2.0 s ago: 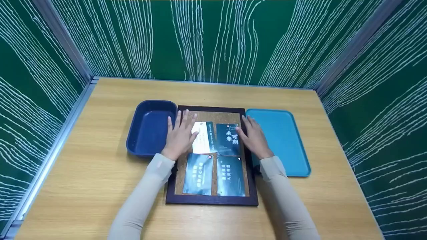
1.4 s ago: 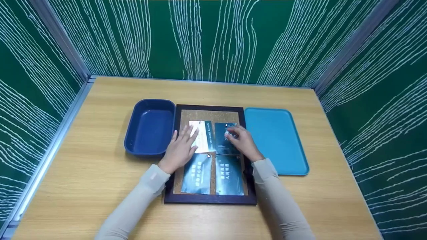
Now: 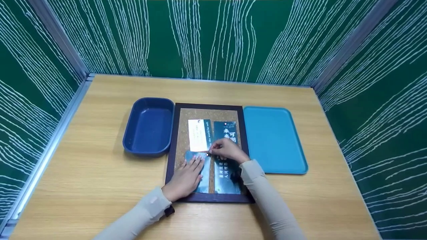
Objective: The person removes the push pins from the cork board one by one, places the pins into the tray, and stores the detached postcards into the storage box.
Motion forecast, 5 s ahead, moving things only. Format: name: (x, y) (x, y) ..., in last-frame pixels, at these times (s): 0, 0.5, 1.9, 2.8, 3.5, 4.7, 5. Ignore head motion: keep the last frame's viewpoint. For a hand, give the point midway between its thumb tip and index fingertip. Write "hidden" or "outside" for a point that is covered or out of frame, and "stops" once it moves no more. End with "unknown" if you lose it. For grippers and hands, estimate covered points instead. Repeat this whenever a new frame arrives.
small metal push pin: (207, 155) (208, 155) (207, 155) (207, 155) (207, 155) (218, 149) (225, 144)
right hand: (218, 150) (217, 152) (217, 154) (217, 154) (217, 155) (228, 148) (235, 143)

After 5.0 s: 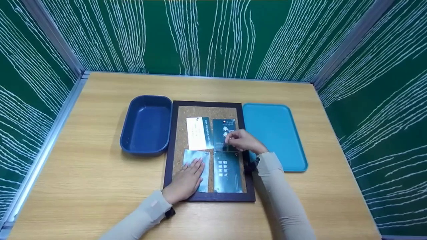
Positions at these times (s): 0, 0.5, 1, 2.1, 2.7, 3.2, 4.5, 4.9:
small metal push pin: (225, 143) (238, 134) (252, 130) (268, 126) (271, 125) (273, 126) hidden hidden
right hand: (235, 141) (248, 132) (262, 128) (278, 125) (280, 124) (282, 124) (278, 125) (271, 127)

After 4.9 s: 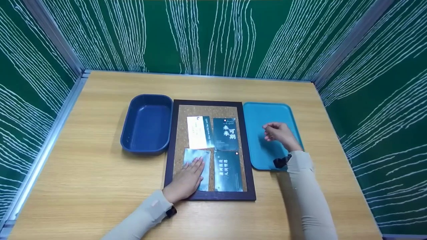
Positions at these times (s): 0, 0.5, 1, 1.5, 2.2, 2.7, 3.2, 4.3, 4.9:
right hand: (272, 126) (258, 128) (244, 135) (233, 142) (225, 150) stops

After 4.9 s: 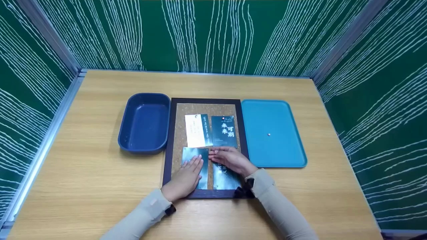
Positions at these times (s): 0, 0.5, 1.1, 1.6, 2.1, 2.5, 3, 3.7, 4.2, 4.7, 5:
right hand: (221, 150) (219, 150) (215, 153) (214, 156) stops

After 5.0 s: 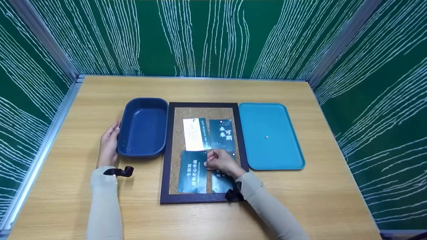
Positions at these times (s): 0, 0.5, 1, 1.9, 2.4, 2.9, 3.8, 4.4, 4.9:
teal postcard with white Chinese text: (193, 172) (193, 172) (193, 172) (194, 171) (195, 170) (194, 163) (177, 140) (162, 127) (155, 124)
right hand: (214, 161) (214, 160) (214, 161) (215, 159) (215, 156) (214, 151) (200, 126) (185, 115) (178, 112)

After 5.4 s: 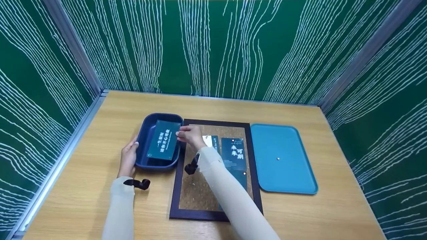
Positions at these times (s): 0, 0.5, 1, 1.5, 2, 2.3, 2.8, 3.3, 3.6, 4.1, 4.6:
left hand: (147, 137) (146, 137) (146, 137) (146, 137) (146, 137) (146, 137) (146, 137) (146, 133) (156, 129) (183, 133) (211, 148)
right hand: (186, 130) (183, 132) (181, 132) (180, 132) (181, 134) (182, 134) (184, 133) (191, 133) (200, 133) (217, 137) (233, 145)

